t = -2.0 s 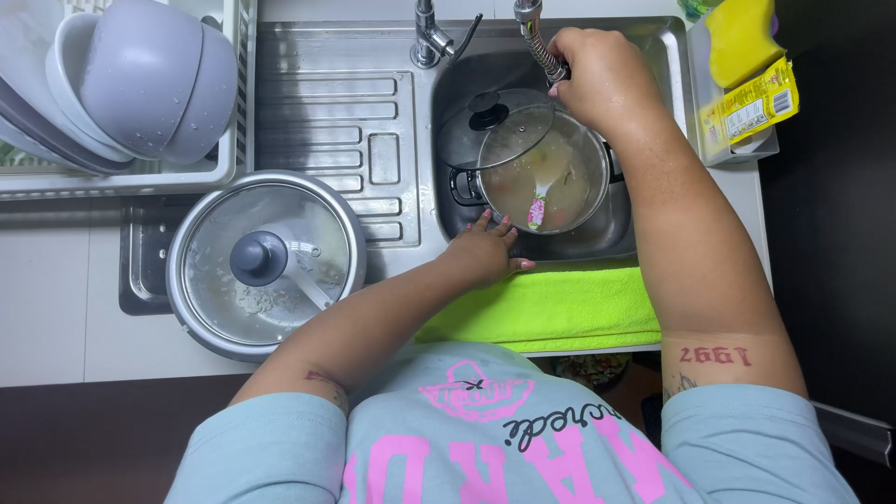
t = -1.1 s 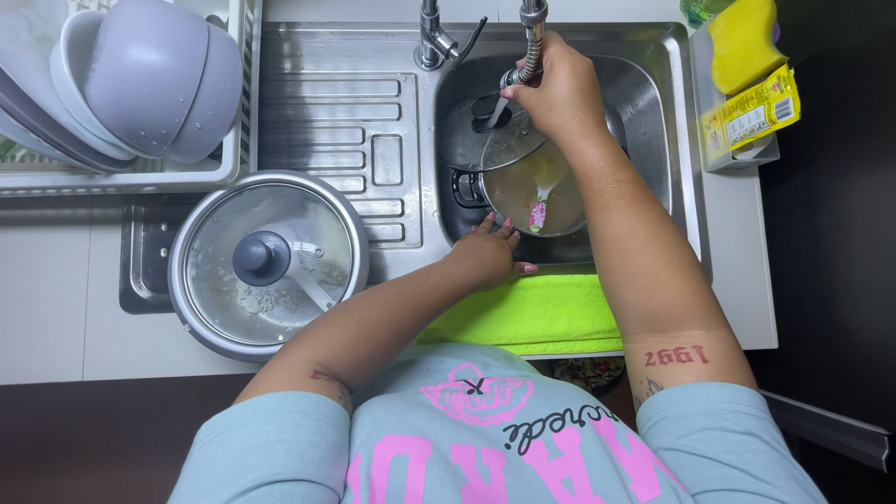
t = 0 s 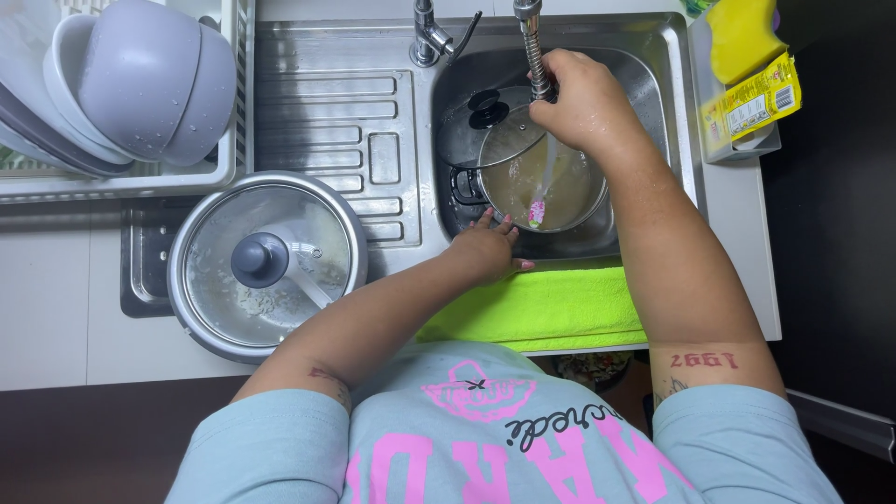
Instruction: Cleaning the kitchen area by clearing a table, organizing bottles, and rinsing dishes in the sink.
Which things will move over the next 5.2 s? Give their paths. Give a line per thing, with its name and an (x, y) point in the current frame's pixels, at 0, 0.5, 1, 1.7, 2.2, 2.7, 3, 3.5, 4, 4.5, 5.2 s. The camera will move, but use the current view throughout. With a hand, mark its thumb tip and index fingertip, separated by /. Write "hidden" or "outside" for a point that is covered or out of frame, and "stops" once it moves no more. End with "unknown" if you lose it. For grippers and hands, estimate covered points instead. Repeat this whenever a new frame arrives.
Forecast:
flexible chrome faucet sprayer: (540, 84) (542, 80) (534, 82) (529, 89) (532, 89) (534, 108) (542, 117) (521, 109) (522, 102) (527, 90) (536, 98)
left hand: (532, 268)/(516, 229) (532, 267)/(517, 228) (531, 267)/(515, 228) (530, 265)/(517, 226) (531, 225)/(516, 207) (550, 118)/(531, 83) (550, 122)/(540, 97) (462, 77)/(465, 61) (448, 46)/(459, 29) (445, 43)/(458, 31) (443, 38)/(456, 28)
right hand: (537, 107)/(541, 74) (534, 102)/(543, 68) (529, 102)/(528, 78) (532, 116)/(529, 80) (553, 117)/(531, 85) (520, 107)/(511, 98) (507, 113)/(500, 112) (537, 86)/(505, 84) (524, 126)/(532, 87) (529, 113)/(537, 70) (530, 126)/(545, 78)

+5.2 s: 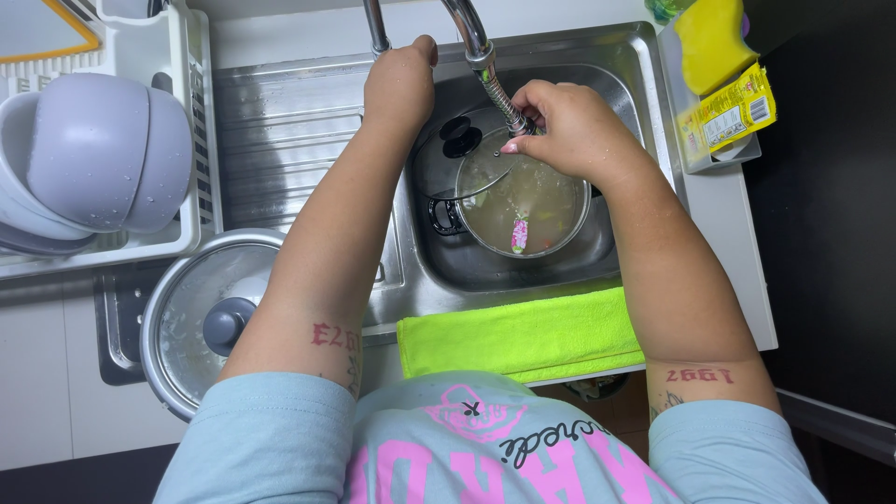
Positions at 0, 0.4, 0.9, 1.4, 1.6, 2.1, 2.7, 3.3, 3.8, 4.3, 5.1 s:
flexible chrome faucet sprayer: (514, 119) (511, 122) (514, 119) (518, 117) (515, 118) (522, 103) (525, 53) (525, 53) hidden hidden hidden
rice cooker pot with glass lid: (230, 326) (230, 326) (230, 326) (230, 326) (230, 326) (230, 326) (230, 326) (71, 455) outside outside outside
left hand: (413, 70)/(425, 60) (413, 70)/(421, 62) (412, 73)/(416, 65) (413, 68)/(414, 62) (413, 69)/(415, 61) (410, 144)/(400, 106) (175, 388)/(206, 374) (75, 454)/(105, 461) outside outside outside
right hand: (504, 155)/(515, 106) (501, 157)/(512, 112) (504, 157)/(520, 111) (505, 154)/(521, 112) (503, 156)/(521, 112) (520, 145)/(524, 114) (404, 242)/(397, 245) (213, 295)/(213, 285) outside outside outside

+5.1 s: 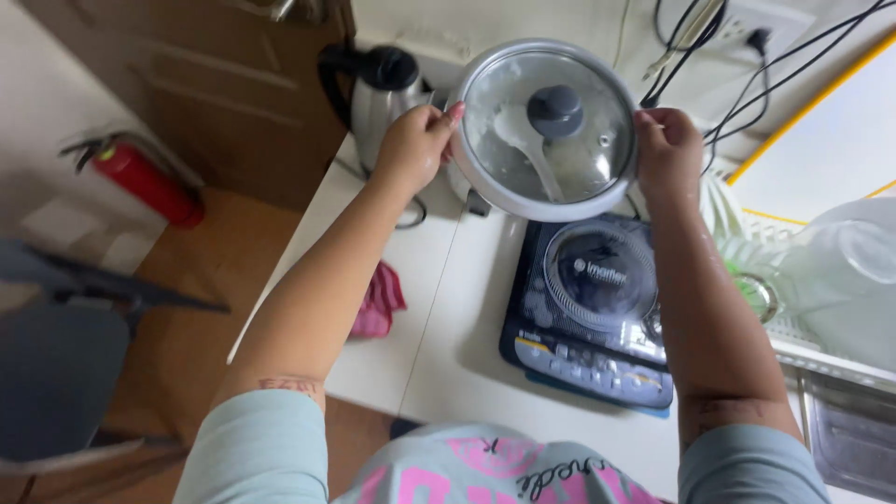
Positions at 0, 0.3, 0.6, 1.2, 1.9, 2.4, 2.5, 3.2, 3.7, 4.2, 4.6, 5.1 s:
rice cooker pot with glass lid: (545, 130) (518, 82) (509, 92) (501, 118) (489, 121) hidden hidden hidden hidden hidden hidden hidden
left hand: (463, 107)/(450, 137) (455, 69)/(440, 96) (454, 94)/(439, 119) (452, 118)/(435, 142) (383, 360)/(379, 362) outside outside outside outside outside outside outside
right hand: (645, 113)/(640, 119) (603, 73)/(609, 84) (585, 88)/(592, 95) (564, 114)/(575, 122) (452, 298)/(443, 288) (268, 419)/(263, 414) (242, 448)/(238, 440) outside outside outside outside outside

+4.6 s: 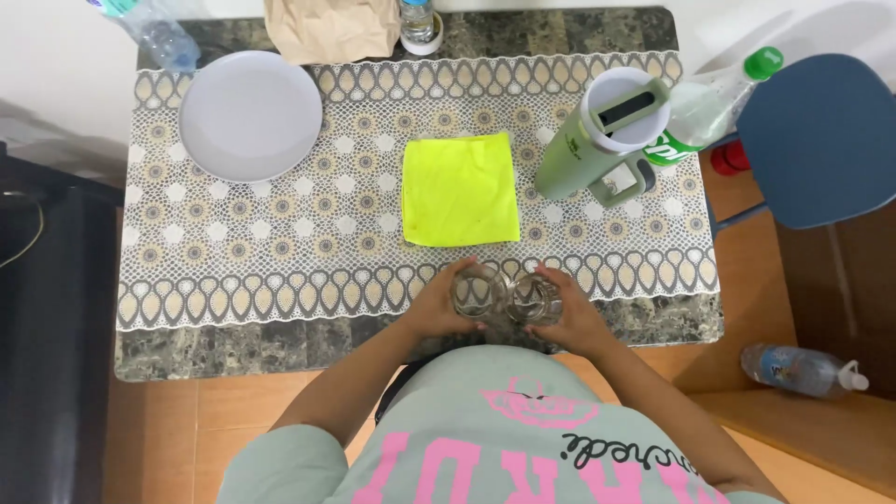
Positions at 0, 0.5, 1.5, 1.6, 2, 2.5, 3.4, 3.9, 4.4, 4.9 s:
pale lavender plate: (251, 116) (251, 116) (251, 116) (251, 116) (245, 99) (204, 227) (252, 304) (265, 309) stops
small clear drinking glass: (477, 293) (381, 322) (322, 289) (322, 289) (322, 289) (322, 289) (209, 335) (216, 322) (217, 325) (227, 315)
small clear drinking glass: (532, 298) (455, 319) (412, 297) (412, 297) (412, 297) (412, 297) (412, 297) (412, 297) (394, 304) (292, 302)
left hand: (482, 331)/(475, 259) (401, 354)/(372, 299) (243, 161)/(240, 159) (247, 151)/(250, 153) (243, 154)/(243, 154) (212, 300)/(206, 294) (239, 376)/(243, 373) (242, 383)/(245, 382) (231, 384)/(244, 377) (240, 377)/(251, 367)
right hand: (528, 333)/(538, 268) (456, 355)/(443, 289) (442, 302)/(446, 248) (463, 297)/(472, 250) (495, 298)/(508, 262) (400, 302)/(378, 265) (223, 365)/(175, 309) (179, 382)/(120, 307) (344, 353)/(335, 297) (241, 351)/(216, 298)

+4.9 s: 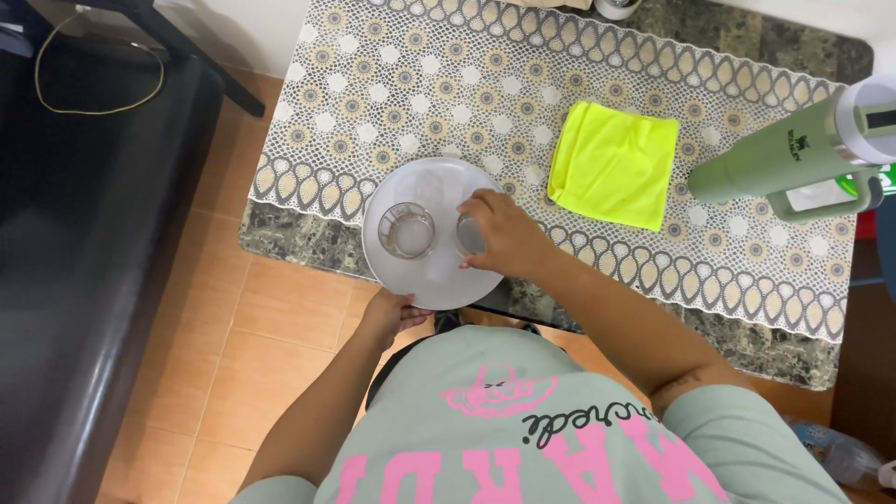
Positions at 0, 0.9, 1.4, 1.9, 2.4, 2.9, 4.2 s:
pale lavender plate: (435, 232) (453, 241) (456, 244) (453, 237) (454, 242) (474, 253) (478, 248)
small clear drinking glass: (406, 230) (428, 234) (439, 248) (435, 248) (427, 246) (439, 255) (436, 258)
small clear drinking glass: (475, 234) (495, 267) (508, 287) (507, 281) (494, 279) (495, 292) (486, 307)
large water bottle with green label and blue cap: outside outside outside (457, 52) (495, 160) (495, 225) (494, 236)
right hand: (466, 268)/(462, 209) (497, 128)/(497, 110) outside unknown

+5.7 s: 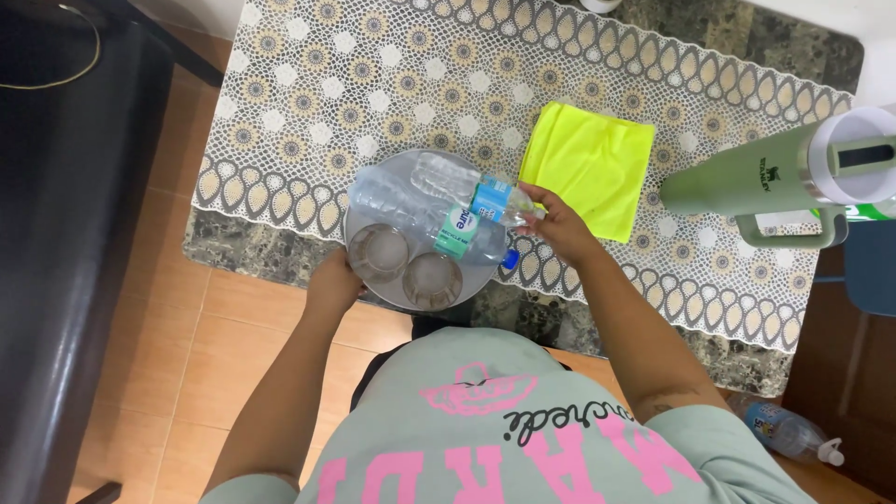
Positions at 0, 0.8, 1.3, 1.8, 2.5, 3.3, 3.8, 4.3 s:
pale lavender plate: (424, 231) (419, 229) (420, 235) (420, 236) (433, 251) (420, 263) (425, 269) (441, 268)
small clear drinking glass: (378, 253) (370, 257) (368, 271) (368, 275) (383, 278) (373, 302) (384, 310) (393, 303)
small clear drinking glass: (431, 280) (424, 282) (422, 299) (422, 302) (434, 305) (432, 318) (441, 325) (452, 330)
large water bottle with green label and blue cap: (431, 224) (424, 219) (423, 229) (423, 233) (436, 244) (423, 254) (428, 260) (443, 260)
small water bottle with blue label and white cap: (475, 192) (458, 183) (462, 193) (457, 198) (474, 211) (451, 216) (452, 221) (472, 222)
small white sauce cup: (599, 4) (599, 4) outside outside (591, 294) (589, 231) (529, 197) (554, 214)
left hand: (360, 274)/(353, 269) (369, 269)/(335, 235) (367, 268)/(340, 241) (366, 273)/(337, 247) (387, 294)/(356, 262) (376, 318)/(356, 306) (381, 310)/(383, 297) (390, 302)/(394, 288)
right hand: (525, 216)/(520, 186) (579, 69)/(586, 58) (587, 7)/outside (601, 13)/(610, 9) (565, 331)/(585, 318) (553, 243)/(559, 237) (507, 212)/(507, 199) (522, 230)/(524, 215)

